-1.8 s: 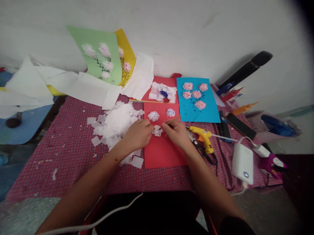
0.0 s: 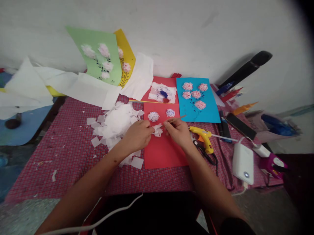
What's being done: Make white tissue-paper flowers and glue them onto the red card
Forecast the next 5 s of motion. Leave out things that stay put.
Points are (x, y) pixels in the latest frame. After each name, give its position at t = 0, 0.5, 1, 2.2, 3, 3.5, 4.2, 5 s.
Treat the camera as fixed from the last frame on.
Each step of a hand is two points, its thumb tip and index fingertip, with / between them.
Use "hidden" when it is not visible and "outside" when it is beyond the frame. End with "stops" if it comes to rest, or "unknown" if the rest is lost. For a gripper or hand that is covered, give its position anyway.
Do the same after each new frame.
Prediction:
thin wooden stick: (174, 120) (172, 120) (173, 120) (169, 123) (195, 116) (182, 151) (172, 146) (179, 135)
right hand: (165, 122)/(165, 127) (164, 122)/(164, 127) (164, 122)/(164, 127) (162, 125)/(162, 130) (185, 115)/(183, 118) (176, 149)/(171, 147) (165, 142)/(160, 138) (170, 132)/(168, 130)

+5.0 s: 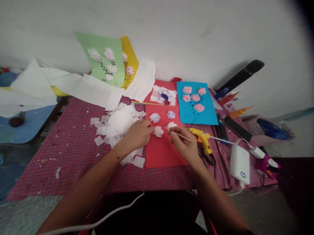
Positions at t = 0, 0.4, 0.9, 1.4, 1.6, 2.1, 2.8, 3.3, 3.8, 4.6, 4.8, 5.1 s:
thin wooden stick: (180, 135) (221, 196) (166, 180) (165, 175) (166, 175) (166, 174) (172, 155) (168, 151) (167, 150) (171, 152) (170, 149) (169, 119)
small white tissue square: hidden hidden hidden hidden hidden hidden (152, 136) (151, 138) (152, 139) (155, 146) (156, 144) (160, 125)
left hand: (150, 131)/(152, 134) (148, 131)/(149, 134) (143, 128)/(146, 129) (138, 148)/(138, 147) (137, 148)/(137, 149) (140, 149)/(138, 151) (152, 137)/(153, 131) (150, 140)/(155, 136) (152, 139)/(155, 139) (153, 146)/(159, 147) (155, 143)/(160, 144) (159, 129)/(158, 132)
right hand: (171, 132)/(169, 130) (206, 188)/(200, 181) (159, 174)/(154, 173) (159, 171)/(154, 170) (160, 171)/(156, 170) (161, 170)/(157, 170) (166, 154)/(163, 152) (164, 151)/(160, 148) (164, 151)/(160, 148) (167, 151)/(163, 150) (167, 148)/(162, 145) (163, 123)/(163, 125)

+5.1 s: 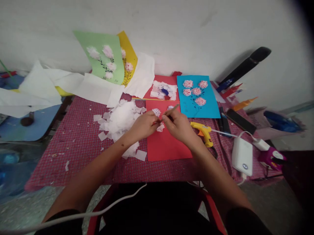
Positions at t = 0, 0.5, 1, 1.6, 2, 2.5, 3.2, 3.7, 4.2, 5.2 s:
thin wooden stick: (168, 113) (165, 112) (165, 112) (164, 114) (162, 119) (163, 126) (165, 125) (169, 125) (171, 125) (183, 122)
small white tissue square: (160, 119) (159, 121) (159, 121) (159, 121) (157, 124) (156, 125) (157, 124) (157, 125) hidden hidden
left hand: (159, 124)/(159, 126) (159, 124)/(158, 127) (160, 123)/(155, 128) (159, 124)/(155, 128) (150, 127)/(154, 130) (150, 128)/(154, 131) (151, 126)/(155, 128) (151, 126)/(155, 128) (157, 131)/(161, 117) (138, 121)/(146, 123)
right hand: (163, 117)/(163, 119) (161, 116)/(161, 121) (162, 117)/(162, 120) (162, 119)/(161, 123) (160, 122)/(159, 124) (159, 128)/(158, 129) (161, 127)/(159, 129) (161, 127)/(160, 128) (163, 126)/(161, 126) (177, 120)/(176, 123)

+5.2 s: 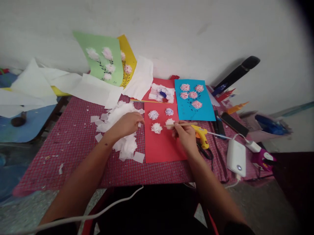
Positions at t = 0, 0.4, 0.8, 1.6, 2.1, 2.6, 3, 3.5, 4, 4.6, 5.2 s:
thin wooden stick: (181, 125) (172, 123) (171, 126) (175, 126) (173, 127) (173, 127) (173, 126) (176, 127) (179, 124) (183, 124) (175, 128)
left hand: (136, 123)/(144, 125) (137, 125)/(145, 124) (144, 130)/(152, 128) (146, 130)/(143, 132) (144, 130)/(154, 124) (148, 135)/(158, 129) (148, 135)/(157, 130) (148, 135)/(157, 130) (148, 134)/(156, 130) (142, 125)/(147, 122) (140, 125)/(142, 126)
right hand: (175, 123)/(174, 125) (168, 124)/(166, 127) (169, 125)/(166, 127) (170, 126)/(168, 126) (168, 129)/(165, 129) (171, 126)/(167, 127) (169, 126)/(166, 127) (172, 126)/(170, 129) (175, 124)/(173, 124) (182, 122)/(180, 122) (169, 129)/(167, 128)

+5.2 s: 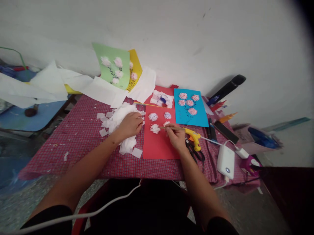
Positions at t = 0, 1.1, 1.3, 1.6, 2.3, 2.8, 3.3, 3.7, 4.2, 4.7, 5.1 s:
left hand: (141, 124)/(143, 125) (150, 136)/(156, 133) (150, 137)/(155, 134) (155, 141)/(159, 135) (146, 125)/(148, 125) (141, 125)/(145, 119) (138, 126)/(140, 126) (137, 124)/(136, 126) (138, 124)/(139, 123) stops

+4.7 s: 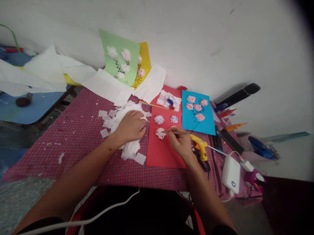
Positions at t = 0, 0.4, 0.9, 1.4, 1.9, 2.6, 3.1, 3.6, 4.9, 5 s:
thin wooden stick: (175, 133) (175, 133) (171, 136) (176, 133) (179, 132) (178, 132) (178, 133) (178, 133) (183, 153) (181, 151)
left hand: (144, 127)/(144, 126) (144, 127)/(145, 126) (145, 127)/(145, 127) (145, 128)/(145, 127) (146, 128)/(146, 127) (146, 129)/(145, 127) (147, 129)/(146, 128) (147, 129)/(147, 128) (150, 131)/(154, 133) (147, 130)/(151, 134)
right hand: (170, 132)/(167, 134) (170, 132)/(167, 135) (168, 136)/(165, 137) (171, 132)/(168, 134) (173, 131)/(171, 131) (173, 131)/(170, 130) (171, 132)/(168, 132) (173, 133)/(169, 134) (180, 152)/(177, 151) (179, 152)/(175, 150)

